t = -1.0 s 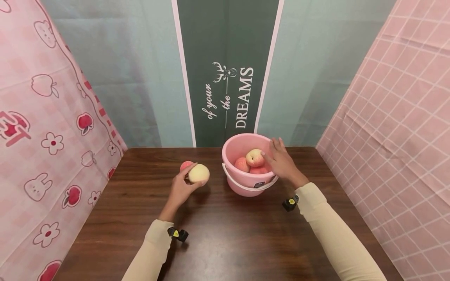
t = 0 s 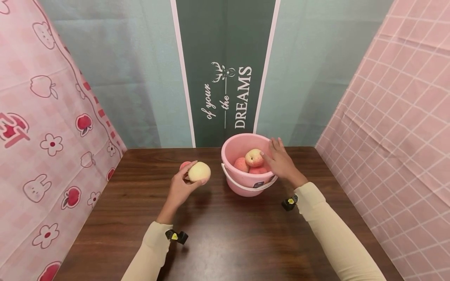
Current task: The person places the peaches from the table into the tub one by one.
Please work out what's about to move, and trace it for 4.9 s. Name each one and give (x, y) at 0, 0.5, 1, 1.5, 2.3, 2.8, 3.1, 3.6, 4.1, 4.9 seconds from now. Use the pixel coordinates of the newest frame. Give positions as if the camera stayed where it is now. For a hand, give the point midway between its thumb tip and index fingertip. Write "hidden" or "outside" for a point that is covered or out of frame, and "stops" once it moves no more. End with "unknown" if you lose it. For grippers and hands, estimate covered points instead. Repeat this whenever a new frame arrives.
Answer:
pale yellow peach: (200, 172) (199, 170) (202, 168) (206, 166) (210, 163) (215, 159) (217, 158) (220, 156) (222, 154) (225, 153)
left hand: (204, 172) (205, 170) (208, 167) (212, 166) (216, 162) (221, 159) (223, 157) (226, 155) (228, 154) (230, 152)

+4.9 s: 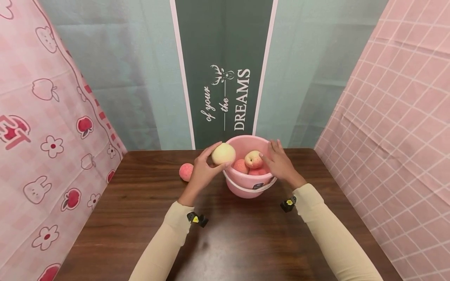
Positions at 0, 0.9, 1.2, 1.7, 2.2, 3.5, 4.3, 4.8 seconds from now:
pale yellow peach: (224, 155) (229, 154) (230, 153) (232, 153) (233, 152) (237, 168) stops
left hand: (229, 154) (235, 152) (237, 153) (239, 152) (240, 151) (225, 155) (205, 161) (199, 163)

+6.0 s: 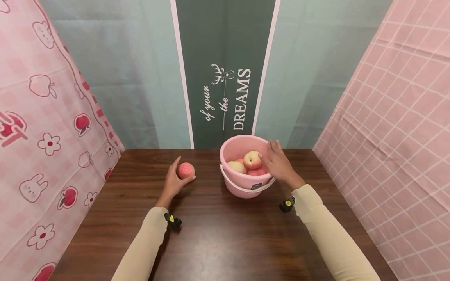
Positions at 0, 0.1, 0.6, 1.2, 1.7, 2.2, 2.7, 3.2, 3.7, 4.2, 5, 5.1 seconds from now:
pink-red peach: (186, 171) (186, 171) (186, 171) (186, 171) (187, 172) (186, 173) (186, 173) (187, 170) (187, 164) (189, 161) (199, 154) (201, 154)
left hand: (190, 167) (190, 168) (192, 170) (190, 171) (189, 173) (189, 173) (189, 172) (190, 170) (190, 164) (191, 160) (202, 154) (203, 153)

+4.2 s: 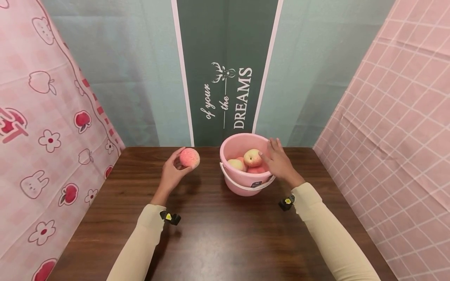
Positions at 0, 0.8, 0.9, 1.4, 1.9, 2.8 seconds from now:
pink-red peach: (189, 158) (198, 152) (201, 151) (208, 150) (216, 151) (228, 150)
left hand: (191, 158) (202, 152) (204, 151) (211, 150) (219, 151) (231, 151)

